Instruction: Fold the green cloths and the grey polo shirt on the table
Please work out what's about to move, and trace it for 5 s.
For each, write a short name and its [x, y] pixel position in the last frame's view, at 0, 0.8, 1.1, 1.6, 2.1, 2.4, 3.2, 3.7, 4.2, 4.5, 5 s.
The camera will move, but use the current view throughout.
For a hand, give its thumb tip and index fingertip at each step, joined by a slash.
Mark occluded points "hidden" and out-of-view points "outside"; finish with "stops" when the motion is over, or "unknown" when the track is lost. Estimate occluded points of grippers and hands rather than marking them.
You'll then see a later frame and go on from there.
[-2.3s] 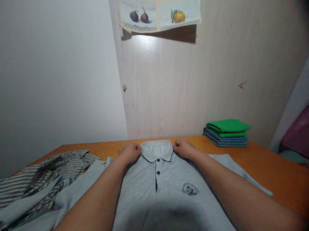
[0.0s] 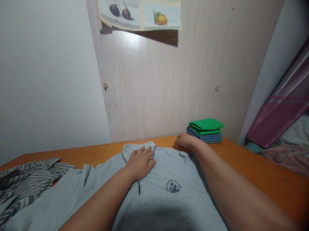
left hand: [156, 161]/[155, 153] [157, 161]/[154, 150] [158, 161]/[153, 150] [146, 149]/[146, 144] [123, 150]/[126, 152] [124, 150]/[126, 154] [128, 147]/[129, 144] [136, 148]/[132, 141] [144, 155]/[139, 149] [142, 150]/[140, 145] [154, 160]/[153, 151]
right hand: [177, 145]/[178, 146] [171, 146]/[171, 147] [160, 149]/[157, 149] [151, 153]/[150, 147] [151, 153]/[151, 146] [151, 153]/[151, 146] [151, 153]/[151, 145] [151, 152]/[152, 143] [147, 156]/[149, 146] [151, 147]/[153, 141] [162, 136]/[160, 135]

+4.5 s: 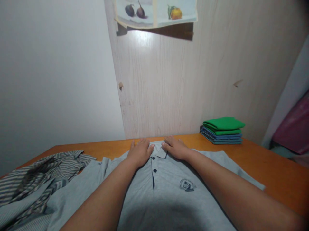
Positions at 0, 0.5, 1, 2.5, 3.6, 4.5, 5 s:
left hand: [155, 147]/[152, 142] [167, 157]/[165, 149] [168, 158]/[165, 149] unknown
right hand: [162, 144]/[164, 139] [174, 134]/[172, 133] [171, 139]/[170, 140] [218, 147]/[221, 150] [231, 158]/[229, 153] [199, 153]/[196, 153] [172, 147]/[172, 147]

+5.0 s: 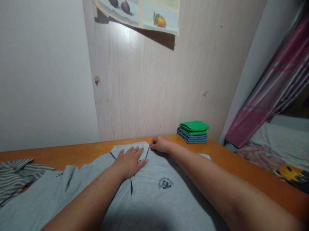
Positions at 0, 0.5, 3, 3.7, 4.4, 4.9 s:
grey polo shirt: [140, 200] [140, 201] [139, 205] [131, 209] stops
left hand: [148, 160]/[144, 149] [148, 161]/[147, 148] [122, 137]/[122, 139] [39, 174]/[45, 173] [19, 165]/[24, 168] outside
right hand: [152, 148]/[152, 148] [150, 144]/[151, 146] [119, 163]/[120, 151] [118, 164]/[117, 155] stops

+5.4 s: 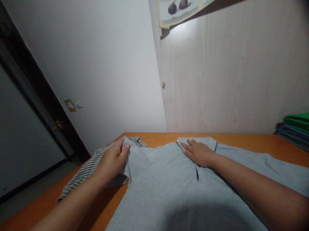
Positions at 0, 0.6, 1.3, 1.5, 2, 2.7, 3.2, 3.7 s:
left hand: [131, 147]/[128, 150] [136, 150]/[137, 152] [155, 148]/[156, 149] [155, 145]/[155, 146] [167, 142]/[166, 142] [171, 137]/[171, 139] [157, 146]/[154, 147] [162, 141]/[162, 143]

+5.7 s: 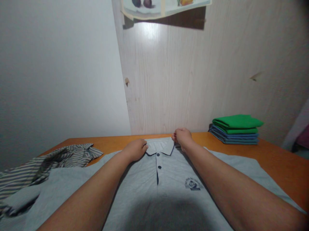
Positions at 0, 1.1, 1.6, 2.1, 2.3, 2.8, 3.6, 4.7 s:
grey polo shirt: [163, 194] [163, 197] [162, 197] [163, 197] [163, 196] [161, 194] [162, 194] outside
left hand: [149, 148]/[148, 149] [162, 174]/[154, 154] [161, 179]/[154, 154] [160, 178]/[154, 154] [160, 178]/[153, 153] [159, 177]/[154, 153] [158, 177]/[154, 151] outside
right hand: [171, 131]/[169, 132] [160, 156]/[160, 154] [160, 155]/[161, 153] [167, 142]/[168, 142] [172, 137]/[174, 138] [186, 151]/[184, 145] [194, 141]/[191, 142] outside

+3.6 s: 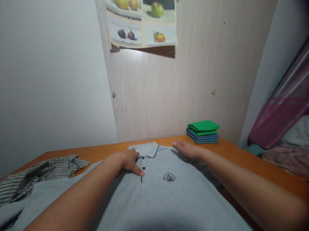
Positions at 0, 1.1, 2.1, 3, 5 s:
grey polo shirt: [146, 192] outside outside outside [139, 217]
left hand: [143, 177]/[140, 157] outside outside outside outside/[154, 199]
right hand: [172, 144]/[171, 145] outside/[202, 206] outside/[205, 212] outside/[205, 212] [147, 159]/[145, 157]

